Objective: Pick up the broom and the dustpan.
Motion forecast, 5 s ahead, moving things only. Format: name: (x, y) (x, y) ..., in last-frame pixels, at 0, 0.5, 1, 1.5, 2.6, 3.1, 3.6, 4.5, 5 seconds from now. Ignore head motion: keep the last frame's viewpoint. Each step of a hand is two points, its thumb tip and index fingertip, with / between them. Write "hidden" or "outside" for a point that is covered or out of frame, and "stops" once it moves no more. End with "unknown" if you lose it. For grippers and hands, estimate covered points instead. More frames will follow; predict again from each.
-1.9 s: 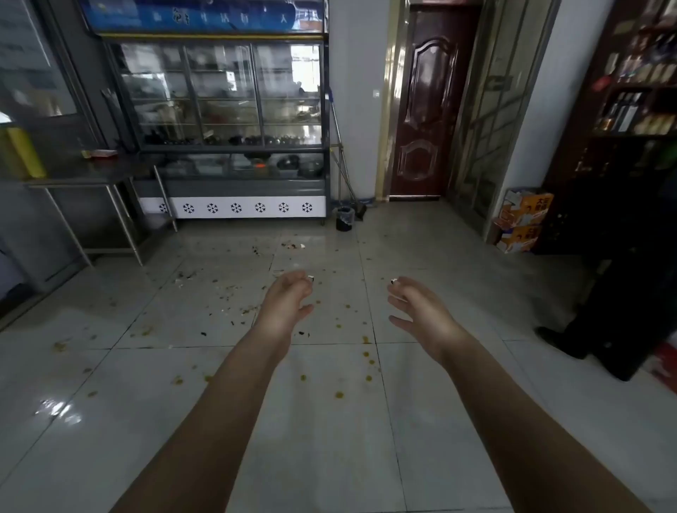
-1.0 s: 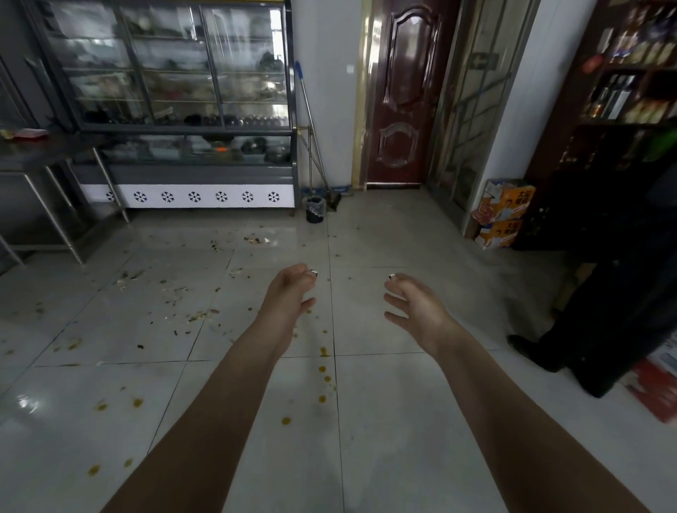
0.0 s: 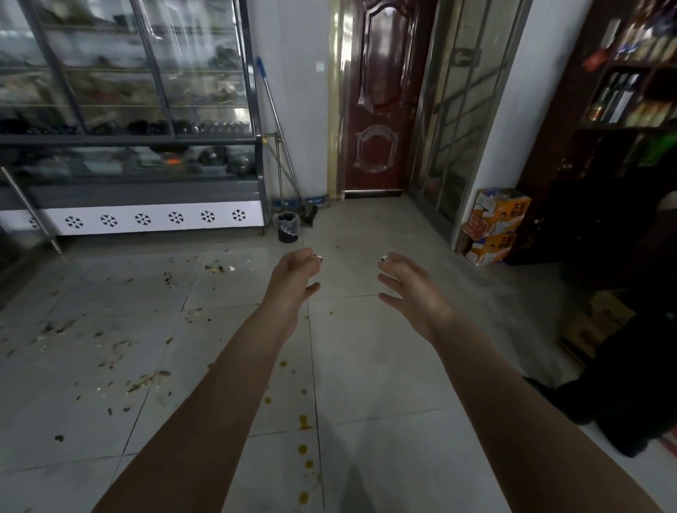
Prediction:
left hand: (317, 260)/(315, 252) (375, 196)/(370, 193) (374, 172)/(371, 169) (352, 152)/(350, 150) (353, 130)/(353, 127) (341, 121)/(340, 122) (339, 116)/(339, 115) (330, 118)/(329, 116) (313, 112)/(310, 113)
right hand: (382, 262)/(383, 255) (411, 200)/(409, 200) (404, 175)/(403, 178) (375, 156)/(375, 160) (371, 130)/(370, 132) (355, 121)/(355, 119) (351, 117)/(350, 119) (337, 117)/(335, 118) (315, 112)/(312, 114)

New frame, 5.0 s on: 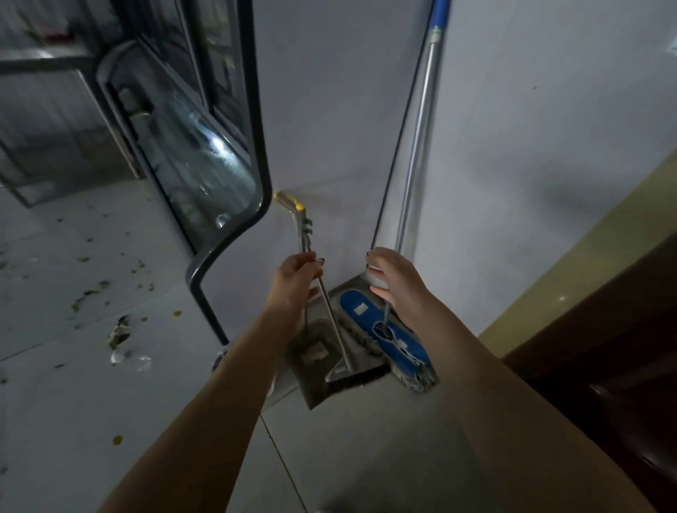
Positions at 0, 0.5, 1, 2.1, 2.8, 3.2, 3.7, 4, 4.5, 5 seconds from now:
grey broom with yellow loop handle: (328, 303) (328, 303) (328, 303) (318, 292) (327, 289) (334, 269) (344, 280) (341, 298) (336, 303) (348, 310)
long-handled grey dustpan: (310, 341) (310, 341) (310, 341) (316, 235) (322, 251) (318, 254) (289, 252) (291, 257) (292, 257) (300, 261)
left hand: (317, 262)/(316, 256) (324, 219)/(325, 213) (306, 207)/(303, 205) (302, 204)/(286, 210) (297, 209)/(284, 214) (294, 204)/(285, 207) (293, 214)/(300, 195) (295, 219)/(302, 212) (303, 228)/(299, 219) (322, 229)/(311, 232)
right hand: (367, 256)/(367, 251) (355, 204)/(352, 207) (323, 207)/(322, 211) (297, 215)/(295, 220) (314, 219)/(310, 224) (323, 183)/(315, 201) (307, 175)/(308, 199) (310, 181)/(311, 207) (320, 183)/(318, 207) (331, 184)/(330, 212)

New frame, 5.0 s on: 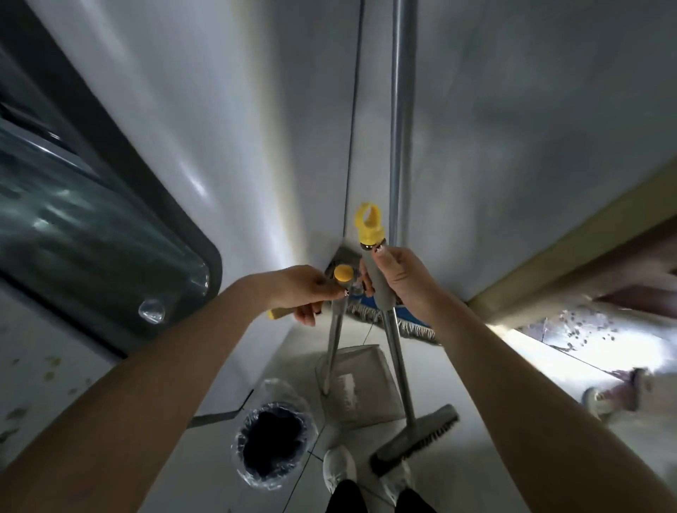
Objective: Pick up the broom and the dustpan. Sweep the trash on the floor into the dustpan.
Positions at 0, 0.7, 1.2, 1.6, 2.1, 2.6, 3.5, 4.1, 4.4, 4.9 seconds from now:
grey broom with yellow loop handle: (396, 347) (468, 374) (595, 432) outside hidden hidden hidden hidden hidden hidden
long-handled grey dustpan: (342, 365) (369, 390) outside outside hidden hidden hidden hidden hidden hidden
left hand: (345, 289)/(330, 302) (397, 292)/(389, 312) (439, 371)/(452, 406) outside unknown
right hand: (374, 246)/(361, 272) (430, 233)/(424, 276) (529, 255)/(502, 314) outside unknown

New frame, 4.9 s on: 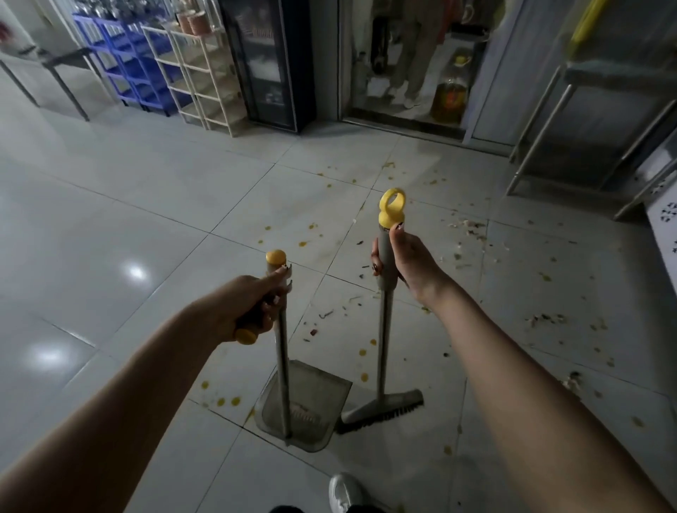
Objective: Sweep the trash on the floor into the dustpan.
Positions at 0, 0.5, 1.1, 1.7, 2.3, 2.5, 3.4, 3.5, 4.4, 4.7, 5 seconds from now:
grey broom with yellow loop handle: (385, 319) (297, 265) (275, 282) (277, 289) (280, 288) (280, 289) (276, 307) (275, 306) (420, 248) (485, 248) (543, 247)
long-handled grey dustpan: (289, 377) (210, 296) (182, 281) (193, 282) (198, 280) (200, 281) (197, 277) (195, 273) (347, 215) (418, 202) (476, 192)
left hand: (289, 269)/(284, 295) (225, 228)/(218, 248) (215, 233)/(206, 248) (216, 239)/(213, 256) (221, 239)/(217, 256) (222, 238)/(218, 255) (215, 235)/(210, 254) (213, 230)/(207, 250) (363, 174)/(354, 188) (439, 167)/(427, 179) (506, 160)/(491, 169)
right hand: (387, 218)/(374, 256) (290, 233)/(295, 229) (283, 270)/(273, 271) (272, 306)/(271, 296) (282, 301)/(278, 287) (287, 283)/(279, 289) (272, 316)/(276, 321) (275, 322)/(278, 322) (422, 264)/(428, 269) (483, 263)/(486, 268) (536, 259)/(539, 266)

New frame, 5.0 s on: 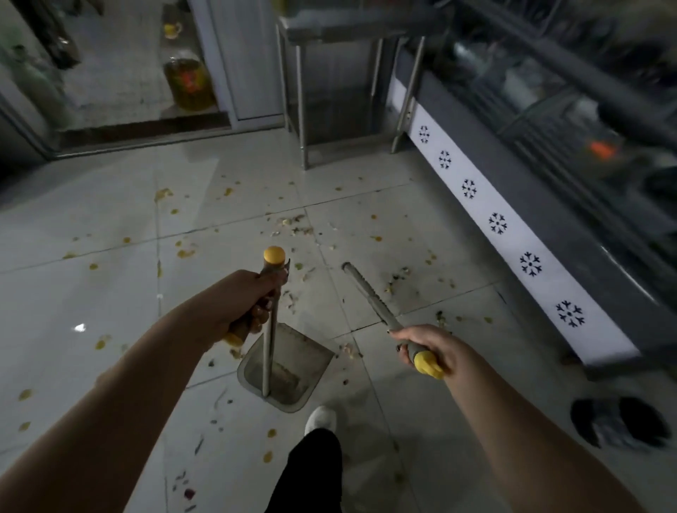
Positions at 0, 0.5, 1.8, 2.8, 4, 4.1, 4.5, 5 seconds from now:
grey broom with yellow loop handle: (387, 315) (455, 265) (471, 261) (463, 268) (429, 241) (434, 233) (446, 219) (414, 229)
long-handled grey dustpan: (274, 347) (372, 247) (453, 217) (431, 221) (389, 210) (386, 209) (393, 199) (402, 197)
left hand: (287, 266)/(274, 293) (395, 200)/(381, 215) (475, 189)/(465, 198) (458, 197)/(445, 204) (413, 179)/(400, 189) (412, 177)/(400, 188) (409, 167)/(400, 180) (408, 165)/(403, 179)
right hand: (388, 337)/(396, 346) (452, 282)/(456, 288) (478, 277)/(485, 277) (472, 281)/(478, 282) (434, 259)/(440, 260) (440, 251)/(446, 250) (448, 230)/(454, 232) (421, 238)/(428, 241)

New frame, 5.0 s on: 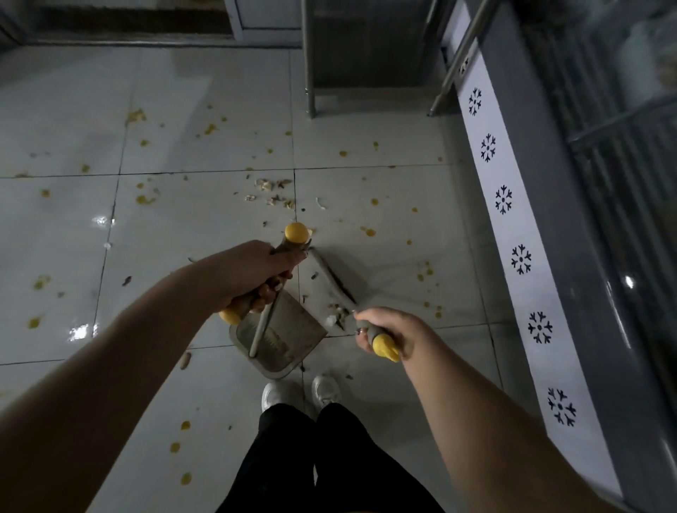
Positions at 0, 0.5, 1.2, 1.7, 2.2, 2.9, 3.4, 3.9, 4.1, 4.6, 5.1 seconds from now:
grey broom with yellow loop handle: (346, 304) (355, 278) (284, 301) (281, 228) (283, 147) (265, 129) (248, 118) (253, 154) (258, 137) (274, 157) (286, 128)
long-handled grey dustpan: (268, 320) (219, 318) (173, 312) (123, 275) (180, 161) (199, 96) (183, 106) (187, 111) (195, 117) (199, 131) (202, 135)
left hand: (306, 253)/(291, 278) (257, 245)/(240, 271) (214, 234)/(196, 259) (155, 189)/(144, 221) (188, 95)/(182, 125) (199, 44)/(200, 71) (183, 57)/(182, 81) (187, 60)/(187, 85) (191, 66)/(193, 92) (194, 83)/(194, 107) (198, 82)/(195, 107)
right hand: (351, 320)/(358, 330) (367, 298)/(377, 310) (298, 309)/(308, 319) (291, 246)/(299, 253) (289, 162)/(294, 168) (280, 138)/(291, 147) (262, 123)/(267, 127) (268, 159)/(278, 166) (277, 137)/(284, 132) (284, 164)/(290, 173) (306, 131)/(315, 131)

